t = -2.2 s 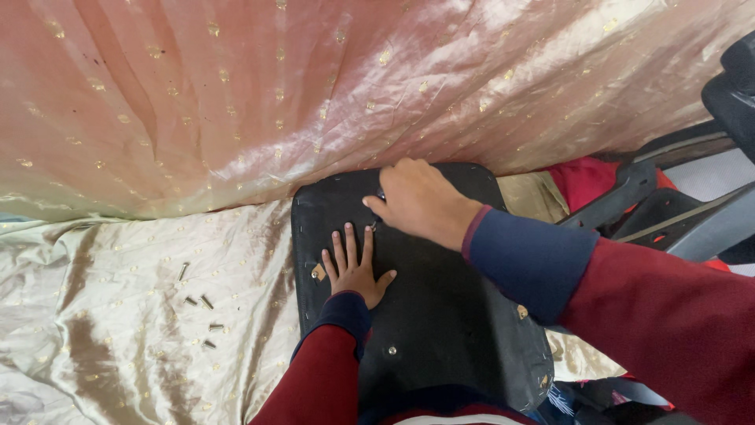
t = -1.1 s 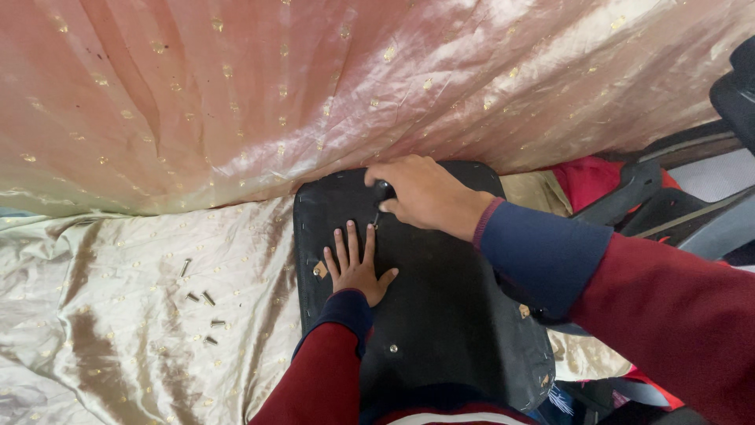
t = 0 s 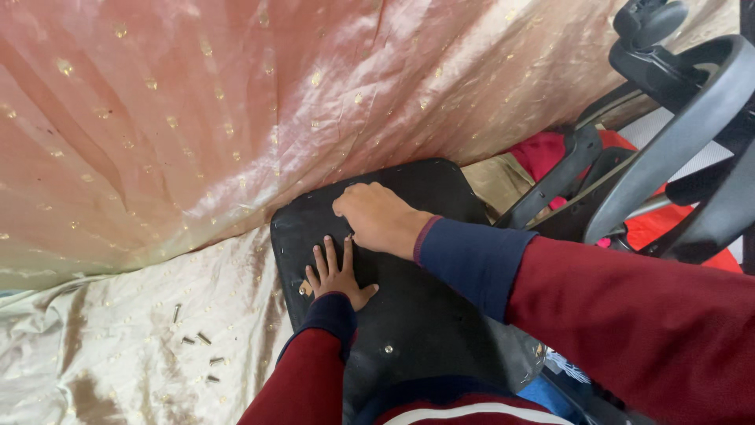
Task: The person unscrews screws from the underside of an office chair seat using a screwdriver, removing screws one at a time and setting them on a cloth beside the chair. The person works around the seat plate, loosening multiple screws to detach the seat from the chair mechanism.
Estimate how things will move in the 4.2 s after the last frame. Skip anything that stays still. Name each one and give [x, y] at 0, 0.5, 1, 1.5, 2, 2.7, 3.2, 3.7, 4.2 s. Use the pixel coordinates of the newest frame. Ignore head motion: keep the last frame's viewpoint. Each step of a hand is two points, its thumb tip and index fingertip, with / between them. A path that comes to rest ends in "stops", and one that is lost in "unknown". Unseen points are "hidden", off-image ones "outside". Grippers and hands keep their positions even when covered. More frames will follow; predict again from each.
black-handled screwdriver: [353, 224] [354, 209] [355, 194] [346, 199] [357, 224] [359, 213] [360, 210] [355, 190] [360, 198]
metal screw: [352, 238] hidden hidden hidden [351, 238] [352, 229] [354, 226] [353, 217] [354, 218]
right hand: [348, 233]/[341, 215] [354, 231]/[339, 213] [345, 223]/[352, 194] [353, 231]/[347, 207] [360, 228]/[345, 209] [349, 200]/[378, 191] [350, 199]/[380, 189] [340, 200]/[371, 182] [348, 189]/[382, 187]

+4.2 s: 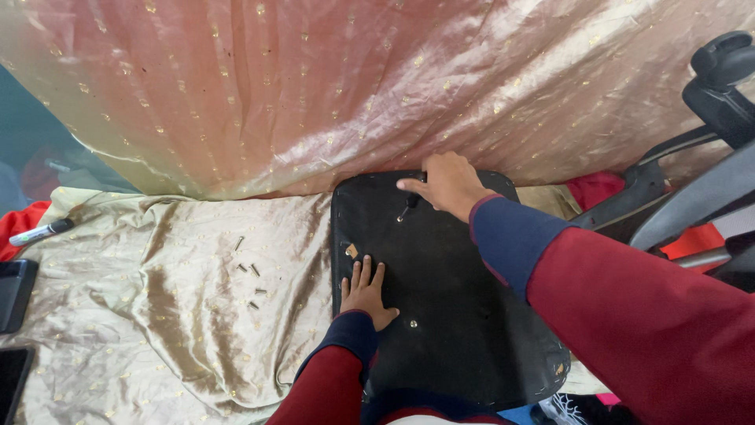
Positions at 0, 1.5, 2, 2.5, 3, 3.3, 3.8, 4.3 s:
black-handled screwdriver: [413, 198] [414, 198] [411, 207] [454, 260] [519, 294] [515, 317] [521, 323] [541, 339]
metal screw: [252, 305] [252, 305] [252, 305] [276, 303] [297, 301] [358, 308] [498, 344] [533, 362]
left hand: [395, 313]/[381, 261] [385, 307]/[377, 270] [298, 302]/[275, 290] [273, 312]/[272, 308] [296, 296]/[293, 297] [352, 304]/[345, 298] [473, 329]/[475, 327] [508, 355]/[510, 349]
right hand: [405, 188]/[435, 194] [416, 185]/[438, 181] [409, 189]/[430, 186] [482, 273]/[473, 278] [495, 320]/[499, 320] [499, 346]/[502, 347] [502, 353]/[498, 339] [525, 366]/[524, 364]

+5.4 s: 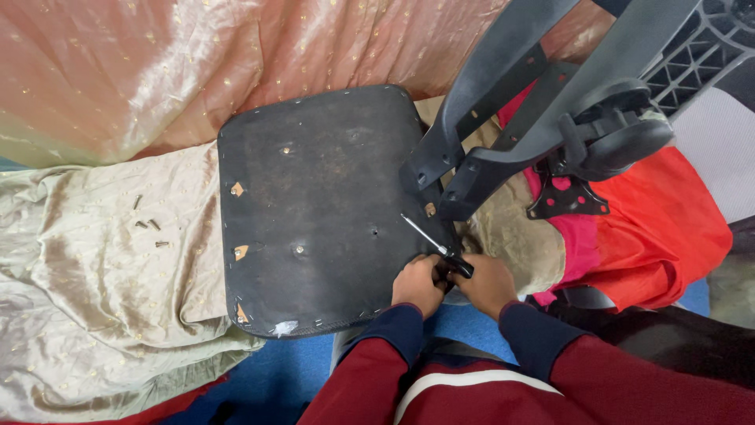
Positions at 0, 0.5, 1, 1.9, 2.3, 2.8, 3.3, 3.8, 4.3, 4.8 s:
black-handled screwdriver: [444, 250] [451, 251] [461, 251] [373, 237] [354, 219] [367, 217] [420, 249] [489, 260] stops
metal screw: hidden hidden hidden [191, 252] [195, 230] stops
metal screw: [155, 224] [155, 224] [155, 224] [155, 224] [155, 224] [112, 213] [305, 237] [429, 263] stops
left hand: [446, 282]/[443, 265] [452, 278]/[450, 269] [451, 274]/[448, 268] [214, 238]/[208, 243] [163, 224]/[147, 224] [123, 216]/[105, 218] [316, 235]/[307, 228] [438, 264]/[435, 255] [427, 268]/[428, 258] [432, 271]/[430, 261]
right hand: [450, 274]/[452, 267] [455, 275]/[462, 269] [467, 278]/[474, 269] [380, 261]/[386, 256] [362, 244]/[367, 241] [373, 244]/[378, 239] [426, 275]/[429, 268] [505, 285]/[507, 268] [502, 289]/[504, 271] [507, 279]/[508, 260]

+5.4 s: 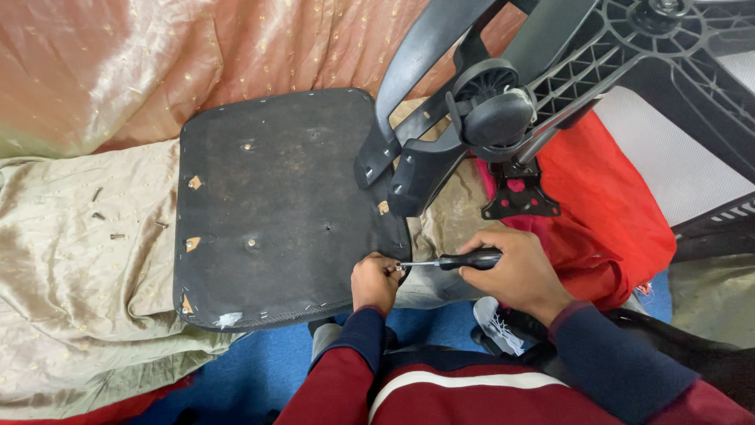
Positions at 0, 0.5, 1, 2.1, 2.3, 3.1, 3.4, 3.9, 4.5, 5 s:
black-handled screwdriver: [448, 261] [425, 258] [405, 255] [395, 255] [397, 262] [391, 270] hidden hidden hidden hidden
metal screw: [400, 268] [392, 272] [386, 274] [386, 275] [386, 273] [387, 275] hidden hidden hidden hidden
right hand: [465, 271]/[466, 253] [433, 268]/[430, 243] [400, 262]/[409, 239] [391, 257]/[392, 229] [398, 259]/[383, 235] [398, 271]/[399, 245] [381, 265]/[401, 243] [397, 276]/[402, 248] [392, 275]/[395, 253] [393, 276]/[387, 255]

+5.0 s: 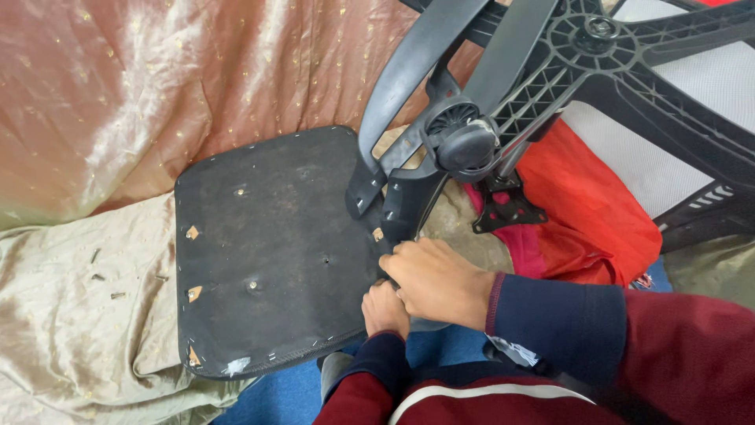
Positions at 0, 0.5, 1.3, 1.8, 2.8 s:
right hand: [401, 292]/[393, 273] [385, 293]/[400, 274] [395, 290]/[405, 275] [396, 303]/[383, 276] [387, 287]/[400, 261]

